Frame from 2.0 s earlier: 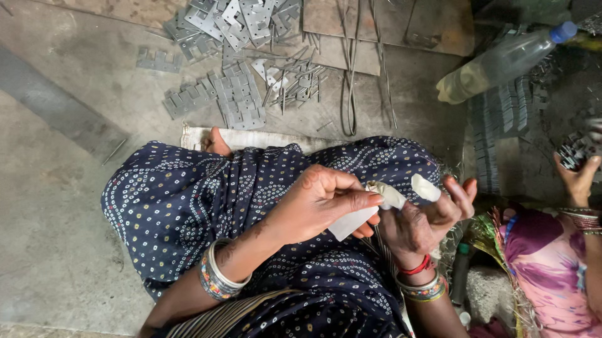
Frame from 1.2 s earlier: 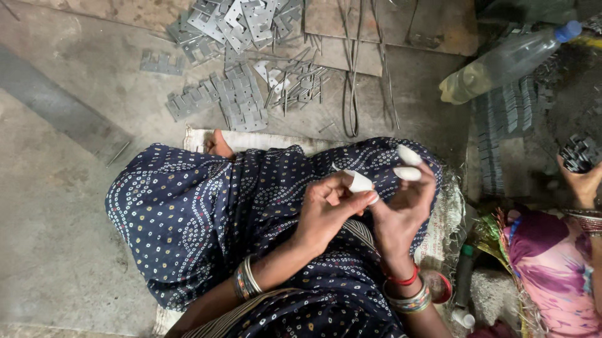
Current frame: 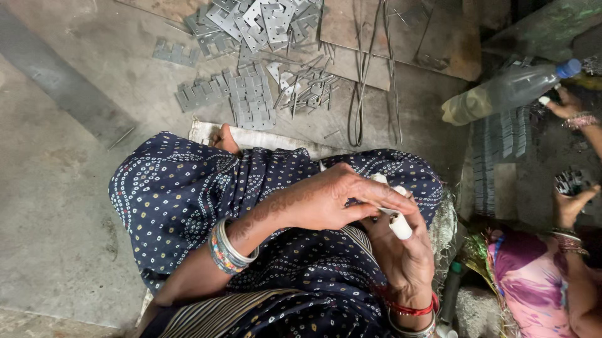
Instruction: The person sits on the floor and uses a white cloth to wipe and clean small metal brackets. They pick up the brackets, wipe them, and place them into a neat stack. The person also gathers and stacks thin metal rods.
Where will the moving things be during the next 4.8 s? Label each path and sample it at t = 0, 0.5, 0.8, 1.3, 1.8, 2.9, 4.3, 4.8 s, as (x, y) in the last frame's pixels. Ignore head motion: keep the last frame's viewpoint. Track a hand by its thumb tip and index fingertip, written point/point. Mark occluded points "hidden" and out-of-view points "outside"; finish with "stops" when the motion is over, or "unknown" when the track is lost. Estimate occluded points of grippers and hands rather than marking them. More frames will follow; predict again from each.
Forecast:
white cloth tape strip: (397, 223) (398, 212) (403, 215) (397, 199) (394, 208) (393, 224) hidden hidden
left hand: (378, 218)/(413, 208) (392, 210)/(406, 200) (393, 215)/(405, 205) (381, 206)/(388, 186) (389, 232)/(390, 199) (394, 213)/(403, 206) unknown
right hand: (400, 223)/(394, 191) (399, 208)/(417, 192) (401, 206)/(423, 195) (416, 200)/(413, 182) (399, 199)/(407, 189) (407, 199)/(407, 186) unknown

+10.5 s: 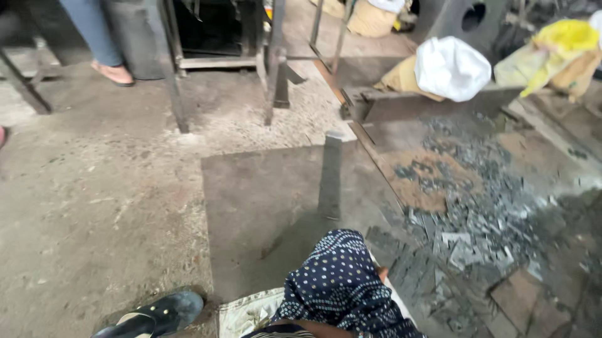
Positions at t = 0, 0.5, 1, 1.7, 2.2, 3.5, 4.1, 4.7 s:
long flat metal strip: (330, 177) (330, 177) (330, 177) (330, 177) (330, 177) (351, 163) (371, 205) (367, 200)
left hand: (413, 283)/(406, 295) (402, 262)/(395, 270) (422, 284)/(419, 292) (382, 324)/(380, 325) outside (342, 205)/(349, 201) (335, 254)/(344, 248) (399, 261)/(404, 248)

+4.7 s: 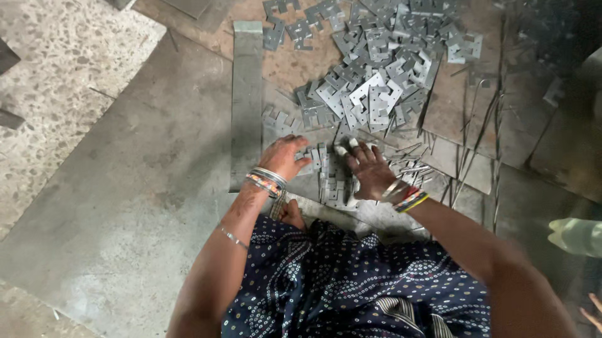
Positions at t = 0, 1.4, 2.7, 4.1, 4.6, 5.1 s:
left hand: (312, 164)/(308, 144) (291, 160)/(296, 148) (285, 149)/(290, 142) (368, 193)/(359, 177) (320, 142)/(333, 171) (323, 141)/(335, 162)
right hand: (357, 196)/(349, 150) (335, 193)/(335, 161) (342, 169)/(336, 149) (349, 173)/(377, 117) (335, 165)/(338, 145) (339, 157)/(346, 145)

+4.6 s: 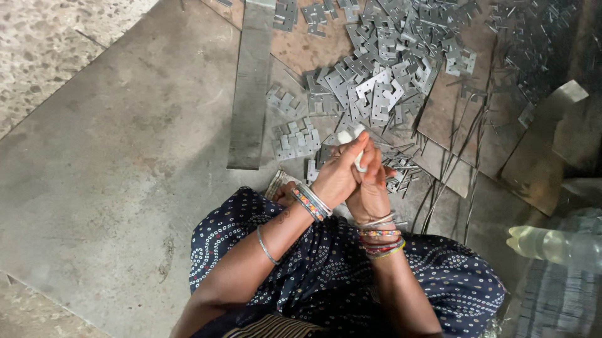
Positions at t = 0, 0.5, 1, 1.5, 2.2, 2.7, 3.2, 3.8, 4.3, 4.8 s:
notched metal bracket: hidden hidden (368, 132) (331, 161) (311, 122) (308, 123) (329, 129) (323, 125) (327, 131) (319, 121)
left hand: (358, 134)/(363, 166) (364, 134)/(368, 156) (361, 135)/(359, 138) (323, 177)/(326, 161) (321, 117)/(321, 113) (324, 122)/(315, 116) (327, 101)/(338, 116) (318, 100)/(316, 108) (334, 125)/(332, 118) (320, 135)/(319, 118)
right hand: (358, 158)/(360, 138) (366, 151)/(370, 140) (380, 155)/(389, 135) (376, 183)/(381, 165) (337, 165)/(339, 140) (342, 163)/(342, 143) (345, 163)/(349, 143) (363, 158)/(365, 145) (329, 192)/(336, 169) (331, 185)/(342, 162)

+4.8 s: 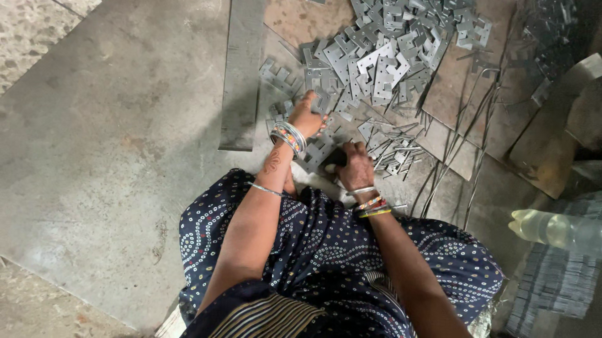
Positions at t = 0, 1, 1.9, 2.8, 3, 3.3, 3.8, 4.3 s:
stack of metal brackets: (329, 156) (338, 124) (351, 129) (338, 155) (336, 153) (334, 156) (344, 155) (347, 149)
notched metal bracket: hidden hidden (319, 103) (332, 93) (333, 95) (327, 87) hidden hidden
left hand: (319, 118)/(319, 99) (323, 136)/(315, 103) (324, 123)/(316, 99) (330, 113)/(327, 89) (332, 108)/(330, 90) (337, 93)/(332, 78) (341, 149)/(336, 137) (345, 110)/(343, 121)
right hand: (330, 171)/(342, 147) (340, 145)/(353, 122) (348, 143)/(366, 120) (345, 163)/(348, 150) (345, 162)/(347, 150) (344, 165)/(348, 148) (348, 157)/(365, 138) (337, 154)/(367, 134)

